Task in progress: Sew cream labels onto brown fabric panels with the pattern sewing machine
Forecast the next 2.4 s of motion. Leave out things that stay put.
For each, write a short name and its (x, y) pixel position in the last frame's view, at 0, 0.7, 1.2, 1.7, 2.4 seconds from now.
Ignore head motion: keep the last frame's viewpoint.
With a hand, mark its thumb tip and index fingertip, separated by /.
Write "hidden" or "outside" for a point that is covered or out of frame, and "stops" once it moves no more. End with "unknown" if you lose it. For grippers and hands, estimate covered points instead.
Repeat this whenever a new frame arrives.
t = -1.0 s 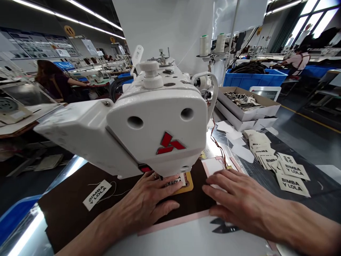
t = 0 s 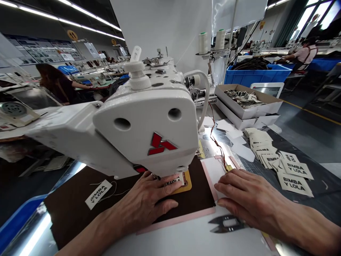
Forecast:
brown fabric panel: (178, 194) (176, 189) (175, 184) stops
cream BIMBA Y LOLA label: (172, 181) (171, 176) (173, 173) stops
black thread snips: (229, 224) (229, 224) (229, 224) (229, 224) (248, 223)
left hand: (172, 201)/(182, 183) (173, 192)/(182, 178) (170, 189)/(177, 173) (137, 216)/(144, 198) (166, 211)/(166, 192)
right hand: (221, 201)/(215, 194) (227, 190)/(220, 183) (226, 188)/(220, 183) (227, 190)/(222, 186) (247, 218)/(240, 209)

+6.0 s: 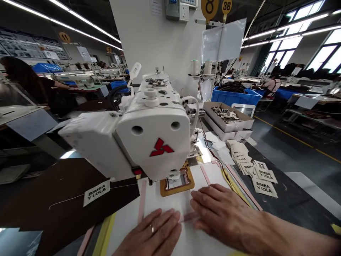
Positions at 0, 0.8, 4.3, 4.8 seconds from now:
brown fabric panel: hidden hidden outside (214, 255)
left hand: outside/(183, 224) outside/(182, 197) unknown
right hand: (194, 227)/(188, 208) outside/(180, 196) outside outside

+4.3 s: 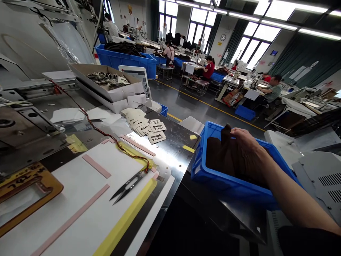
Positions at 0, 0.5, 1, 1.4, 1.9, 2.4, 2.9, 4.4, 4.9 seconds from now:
brown fabric panel: (230, 149) (85, 254) outside outside (71, 252) outside (53, 243) (42, 235) (16, 248)
right hand: (227, 128)/(225, 130) outside (96, 218)/(97, 222) (91, 210)/(99, 209) (68, 176)/(72, 178) (62, 173)/(64, 170) (76, 188)/(64, 179) (96, 196)/(86, 196) (94, 208)/(85, 202)

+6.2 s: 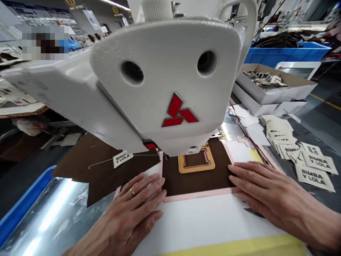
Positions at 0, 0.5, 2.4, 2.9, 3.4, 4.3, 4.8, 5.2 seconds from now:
brown fabric panel: (196, 171) (195, 174) (208, 154) (208, 154) (203, 169) (199, 173) stops
cream BIMBA Y LOLA label: hidden hidden (322, 152) (316, 153) (230, 158) (199, 158) stops
right hand: (244, 193)/(228, 182) (244, 198)/(234, 187) (321, 166)/(332, 175) (324, 147)/(326, 154) (239, 151)/(243, 152) (208, 153)/(204, 156) (209, 172)/(203, 164) (218, 157)/(210, 153)

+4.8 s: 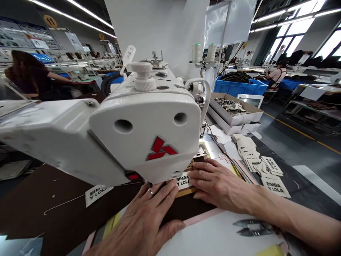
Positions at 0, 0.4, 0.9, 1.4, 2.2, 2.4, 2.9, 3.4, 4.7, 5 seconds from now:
brown fabric panel: (184, 199) (184, 199) (184, 199) (184, 199) (184, 199) (184, 199) (184, 199) (176, 196) (173, 204) (175, 206)
cream BIMBA Y LOLA label: (183, 181) (184, 181) (180, 183) (182, 184) (181, 184) (182, 185) (182, 185) (181, 179) (166, 187) (166, 186)
left hand: (179, 224)/(179, 189) (178, 223)/(179, 186) (178, 225)/(178, 188) (165, 229)/(169, 195) (153, 223)/(158, 203) (151, 223)/(155, 202) (141, 225)/(147, 205) (139, 221)/(144, 204) (148, 224)/(158, 206) (162, 215)/(171, 192)
right hand: (194, 196)/(188, 188) (201, 180)/(193, 176) (181, 203)/(181, 189) (183, 211)/(180, 189) (185, 217)/(175, 188) (185, 217)/(175, 188) (186, 219)/(175, 189) (183, 207)/(175, 183) (198, 208)/(191, 189) (185, 225)/(177, 199)

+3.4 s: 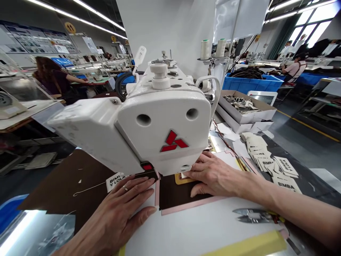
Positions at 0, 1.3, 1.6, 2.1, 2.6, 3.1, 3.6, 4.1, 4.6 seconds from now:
brown fabric panel: (184, 188) (182, 194) (183, 197) (180, 196) (181, 196) (179, 194) stops
cream BIMBA Y LOLA label: (188, 173) (174, 179) stops
left hand: (150, 208)/(155, 193) (159, 211)/(167, 196) (171, 205)/(179, 185) (172, 206)/(184, 180) (172, 205)/(183, 182) (172, 204)/(182, 183) stops
right hand: (190, 199)/(182, 176) (205, 201)/(199, 183) (192, 215)/(185, 192) (188, 213)/(185, 189) (188, 213)/(184, 189) (230, 207)/(221, 187) (229, 206)/(220, 187) (228, 203)/(220, 187) (228, 200)/(220, 185)

